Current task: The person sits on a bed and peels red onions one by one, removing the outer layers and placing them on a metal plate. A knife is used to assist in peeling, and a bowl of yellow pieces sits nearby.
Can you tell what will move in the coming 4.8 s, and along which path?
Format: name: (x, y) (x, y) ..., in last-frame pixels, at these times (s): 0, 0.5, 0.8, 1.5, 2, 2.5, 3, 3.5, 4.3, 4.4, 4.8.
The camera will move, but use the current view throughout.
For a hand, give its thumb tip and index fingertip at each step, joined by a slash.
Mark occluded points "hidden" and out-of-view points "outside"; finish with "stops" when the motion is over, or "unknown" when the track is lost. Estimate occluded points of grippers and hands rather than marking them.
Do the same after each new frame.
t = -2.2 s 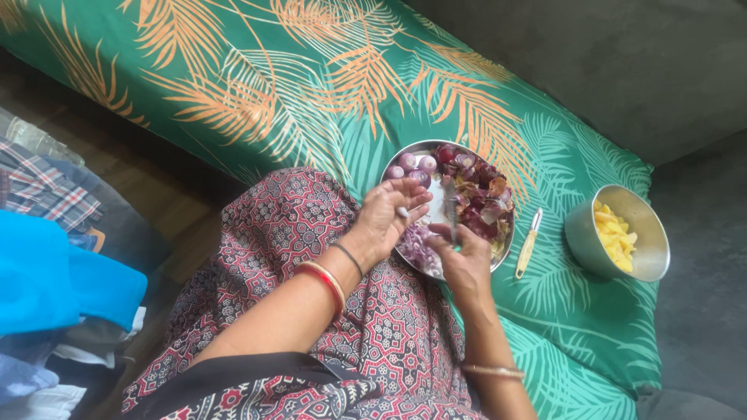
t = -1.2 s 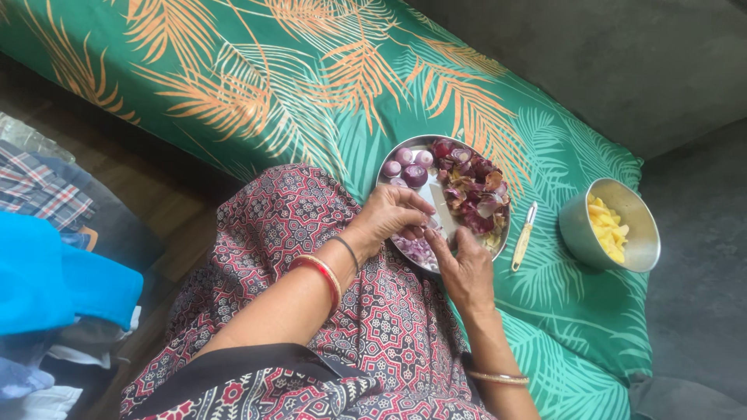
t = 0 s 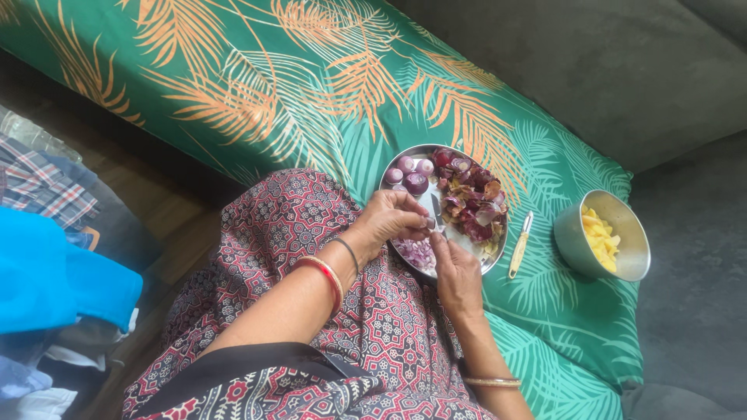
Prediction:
small knife with green handle: (439, 222) (435, 226) (433, 223) (435, 223) (427, 228) (425, 228) (436, 228) (433, 229) (429, 226) (424, 228) (433, 226)
peeled red onion half: (430, 224) (425, 231) stops
left hand: (426, 217)/(423, 213) (421, 228)/(421, 227) (422, 229)/(421, 228) (421, 229)/(426, 226) (421, 227)/(421, 227) (420, 229)/(420, 228) (421, 231)/(425, 226) (420, 229)/(423, 228) (422, 232)/(422, 231) (422, 232)/(421, 231) (420, 227)/(422, 225)
right hand: (434, 236)/(435, 259) (432, 240)/(440, 257) (437, 238)/(435, 252) (428, 239)/(432, 261) (429, 242)/(424, 266) (425, 242)/(424, 269) (427, 244)/(432, 262) (425, 244)/(429, 258) (428, 244)/(428, 267) (427, 243)/(423, 269) (427, 244)/(430, 262)

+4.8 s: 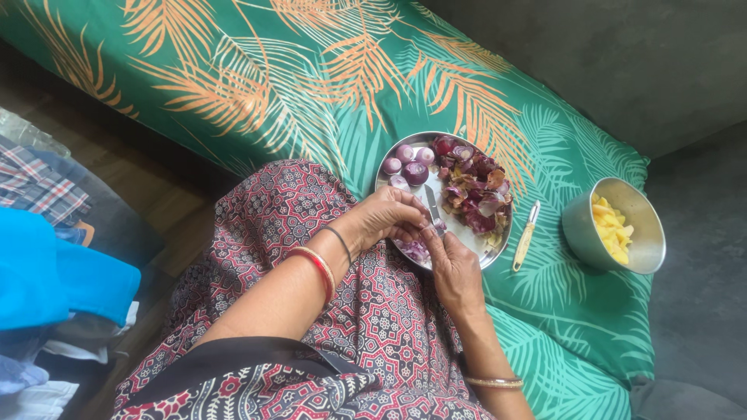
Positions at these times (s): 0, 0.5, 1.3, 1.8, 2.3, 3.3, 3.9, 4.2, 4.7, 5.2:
small knife with green handle: (435, 216) (433, 216) (436, 217) (440, 219) (430, 218) (445, 196) (399, 176) (445, 252) (451, 211) (440, 213)
peeled red onion half: (398, 182) (398, 182) (398, 182) (398, 182) (398, 182) hidden (396, 189) (429, 192) (431, 224) (433, 222)
left hand: (423, 217)/(425, 214) (422, 216)/(425, 216) (422, 216)/(426, 213) (427, 219)/(428, 219) (426, 219)/(429, 216) (400, 165)/(423, 178) (364, 146)/(373, 144) (416, 198)/(409, 191) (425, 215)/(429, 213) (424, 213)/(427, 210)
right hand: (429, 234)/(433, 253) (435, 231)/(428, 256) (428, 233)/(431, 250) (429, 233)/(440, 253) (435, 233)/(437, 250) (431, 212)/(441, 212) (386, 196)/(410, 191) (430, 200)/(432, 201) (421, 240)/(452, 241) (424, 229)/(428, 232)

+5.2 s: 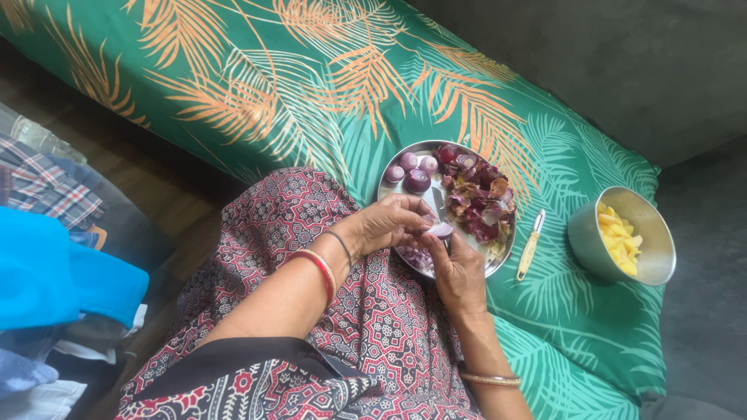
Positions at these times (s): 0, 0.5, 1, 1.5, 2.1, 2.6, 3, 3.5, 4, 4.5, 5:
small knife with green handle: (445, 220) (436, 236) (439, 218) (436, 219) (439, 219) (442, 218) (438, 218) (433, 216) (436, 218) (439, 216) (432, 214)
peeled red onion half: (438, 230) (420, 223) (427, 226) (427, 230) (429, 230) (430, 227) stops
right hand: (429, 237)/(433, 240) (443, 234)/(438, 269) (436, 232)/(421, 243) (435, 233)/(420, 245) (429, 234)/(419, 244) (429, 232)/(420, 244) (432, 233)/(420, 240) (429, 231)/(416, 245) (426, 231)/(424, 249) (429, 233)/(426, 251) (432, 232)/(423, 243)

